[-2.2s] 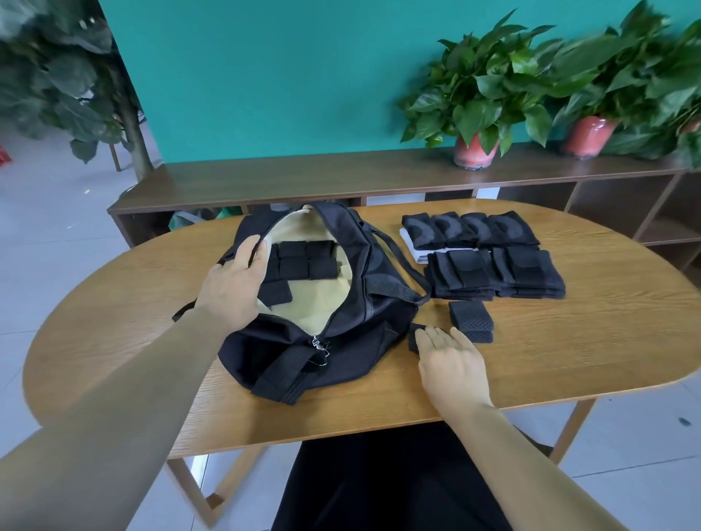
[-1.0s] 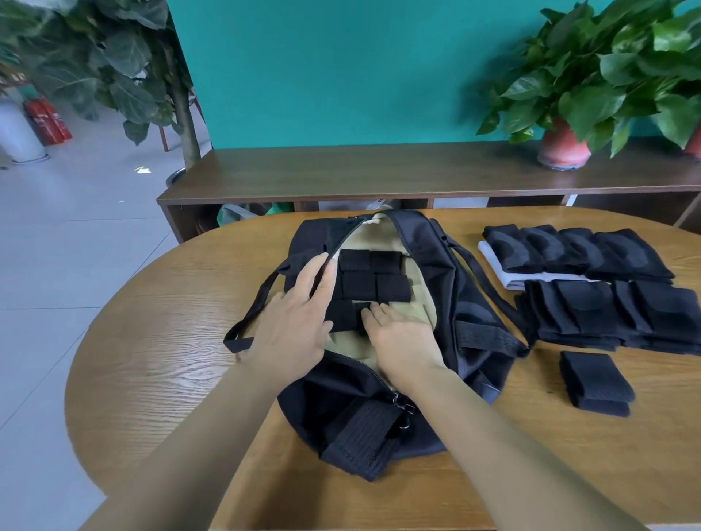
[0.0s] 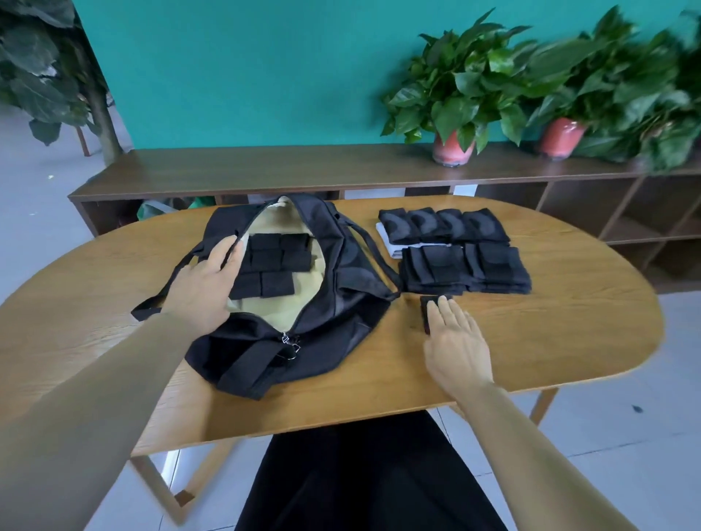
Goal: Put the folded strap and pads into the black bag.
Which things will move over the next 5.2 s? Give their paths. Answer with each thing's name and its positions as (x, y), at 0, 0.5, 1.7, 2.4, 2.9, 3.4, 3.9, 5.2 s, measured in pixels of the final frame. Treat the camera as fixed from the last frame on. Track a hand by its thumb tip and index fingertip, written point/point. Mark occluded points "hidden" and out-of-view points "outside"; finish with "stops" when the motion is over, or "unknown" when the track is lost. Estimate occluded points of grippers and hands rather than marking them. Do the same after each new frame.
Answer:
black duffel bag: (285, 293) (296, 292) (293, 294) (293, 294) (290, 289) (291, 291) (300, 294) (293, 282)
small folded black strap: (436, 308) (446, 314) (310, 259) (317, 274) (315, 277) stops
small folded black strap: (453, 327) (453, 327) (453, 327) (453, 327) (453, 327) (442, 318) (449, 321) (245, 239)
left hand: (215, 297)/(235, 240) (225, 306)/(244, 247) (233, 273)/(244, 215) (235, 283)/(246, 221) (233, 283)/(248, 224) (234, 289)/(249, 233) (247, 281)/(256, 228) (200, 273)/(220, 225)
right hand: (433, 328)/(433, 293) (447, 355)/(447, 348) (326, 298)/(309, 287) (320, 289)/(311, 266) (323, 298)/(307, 267) (434, 329)/(436, 317) (456, 356)/(445, 343) (253, 276)/(250, 256)

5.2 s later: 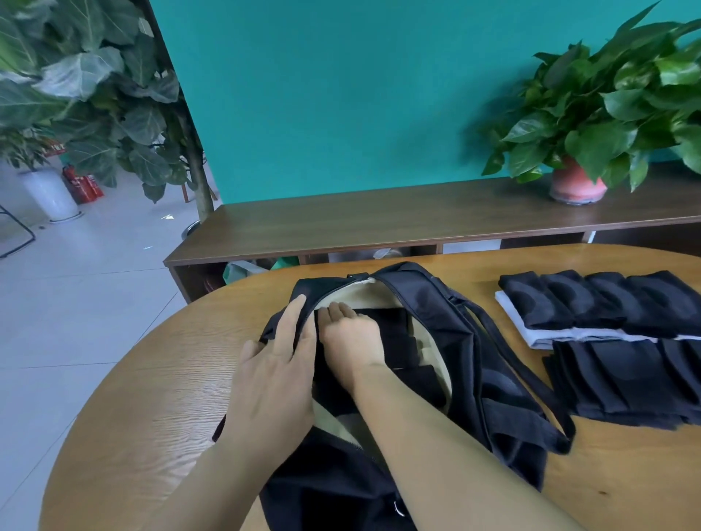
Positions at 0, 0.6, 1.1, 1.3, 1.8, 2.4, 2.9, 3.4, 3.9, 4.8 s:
black duffel bag: (394, 405) (389, 393) (383, 400) (377, 403) (384, 405) (384, 408) (390, 407) (392, 416) (394, 434) (381, 398)
folded black pad with band: (619, 376) (619, 376) (619, 376) (619, 376) (619, 376) (588, 369) (591, 371) (590, 377) (389, 338) (372, 330)
left hand: (278, 392)/(301, 324) (280, 383)/(291, 322) (278, 397)/(295, 325) (302, 383)/(306, 306) (322, 393)/(326, 313) (317, 396)/(330, 319) (329, 392)/(343, 318) (336, 385)/(345, 313) (317, 371)/(319, 297) (307, 376)/(314, 299)
right hand: (335, 373)/(331, 347) (317, 334)/(316, 303) (332, 345)/(322, 295) (348, 348)/(339, 303) (581, 410)/(576, 349) (591, 419)/(572, 362) (584, 405)/(572, 356) (629, 414)/(602, 397) (428, 383)/(406, 333) (358, 334)/(354, 317)

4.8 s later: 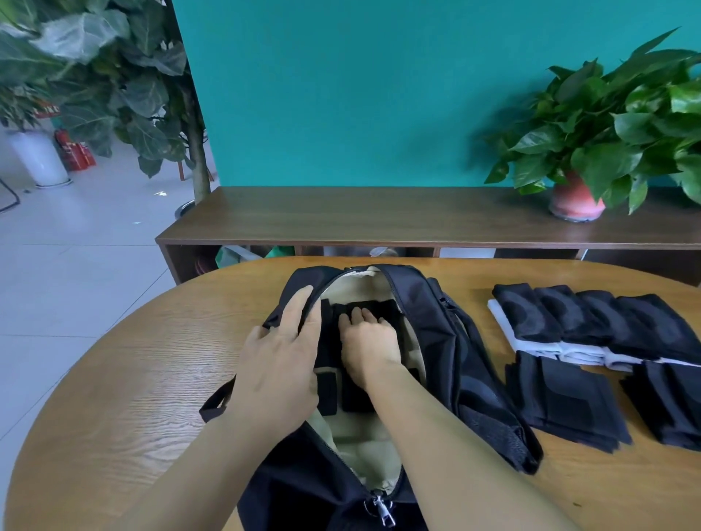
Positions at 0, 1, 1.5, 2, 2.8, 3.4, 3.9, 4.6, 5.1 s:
black duffel bag: (372, 405) (364, 417) (371, 419) (377, 422) (379, 444) (371, 410) (371, 410) (362, 408) (372, 416)
folded black pad with band: (367, 332) (377, 347) (377, 347) (377, 347) hidden hidden hidden hidden hidden
folded black pad with band: (567, 396) (567, 396) (568, 400) (569, 403) (369, 344) (368, 322) stops
left hand: (298, 376)/(312, 297) (301, 389)/(326, 314) unknown
right hand: (352, 335)/(350, 317) (531, 442)/(528, 396) unknown

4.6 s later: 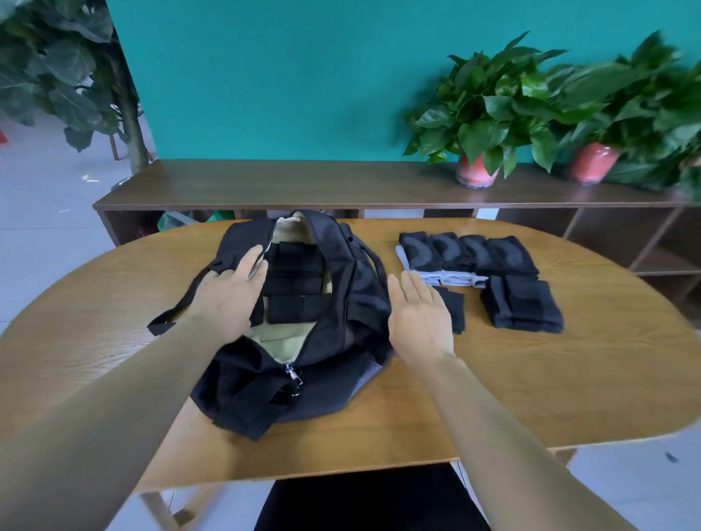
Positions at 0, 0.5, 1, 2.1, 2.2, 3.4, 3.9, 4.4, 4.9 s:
black duffel bag: (290, 323) (298, 328) (306, 334) (298, 332) (297, 330) (280, 319) (291, 323) (302, 328) (312, 329)
folded black pad with band: (447, 307) (447, 313) (447, 320) (296, 299) stops
folded black pad with band: hidden hidden hidden (436, 320) (436, 320) (436, 320) (443, 320) (449, 321) (473, 328)

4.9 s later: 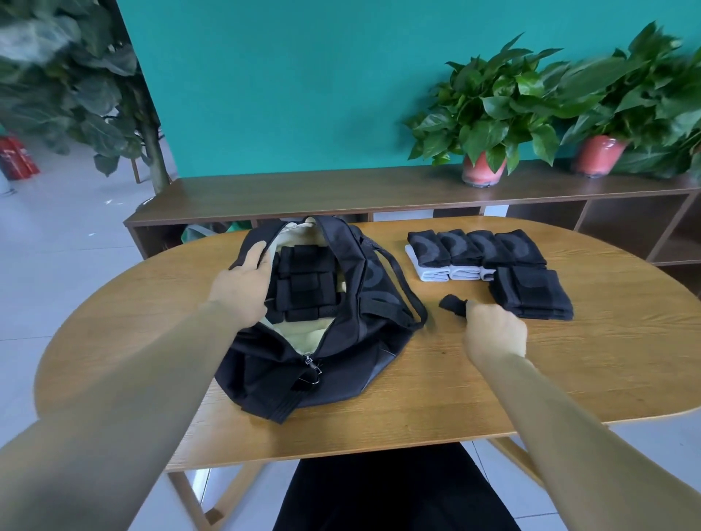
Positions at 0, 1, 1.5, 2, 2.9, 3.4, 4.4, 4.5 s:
black duffel bag: (313, 315) (298, 315) (301, 315) (295, 314) (353, 314) (361, 311) (345, 323) (344, 321)
folded black pad with band: (464, 309) (314, 293) (312, 297) (339, 289) stops
folded black pad with band: (531, 289) (531, 289) (531, 289) (531, 289) (520, 286) (496, 293) (407, 256) (350, 272)
stack of folded black pads: (536, 312) (536, 312) (536, 312) (536, 312) (522, 306) (489, 312) (500, 324) (500, 324)
left hand: (251, 296)/(265, 241) (242, 280)/(249, 228) (248, 292)/(261, 236) (250, 294)/(260, 236) (324, 293)/(345, 238) (333, 291)/(354, 240) (294, 281)/(311, 224) (286, 283)/(303, 224)
right hand: (487, 325)/(473, 315) (310, 318)/(300, 287) (298, 297)/(288, 267) (402, 291)/(402, 264) (491, 292)/(507, 268) (473, 316)/(491, 284) (428, 283)/(417, 279) (382, 283)/(366, 286)

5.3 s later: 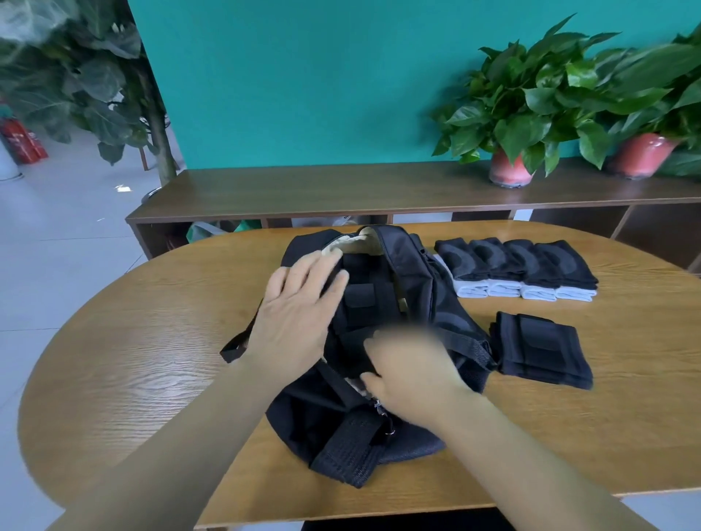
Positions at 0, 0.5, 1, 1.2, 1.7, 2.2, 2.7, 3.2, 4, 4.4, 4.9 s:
black duffel bag: (367, 353) (375, 354) (378, 361) (376, 360) (375, 355) (372, 353) (372, 357) (370, 358) (372, 362) (377, 367) (372, 374)
folded black pad with band: (364, 343) (374, 347) (376, 353) (381, 352) (367, 350) (367, 350) (367, 350) (361, 357) (365, 363) (367, 371) (364, 376)
left hand: (307, 316)/(335, 275) (361, 344)/(363, 326) (365, 358)/(368, 337) (371, 359)/(372, 350) (364, 457)/(345, 370) (338, 435)/(316, 402) (358, 372)/(341, 381) (337, 365)/(326, 368) (353, 381)/(363, 337) (356, 384)/(351, 371) (346, 400)/(345, 370)
right hand: (363, 365)/(377, 362) (408, 386)/(396, 339) (414, 419)/(432, 396) (413, 441)/(426, 388) (411, 413)/(434, 389) (405, 409)/(423, 389) (415, 400)/(418, 380) (397, 344)/(399, 314) (399, 356)/(398, 356) (401, 373)/(388, 373) (381, 395)/(388, 361)

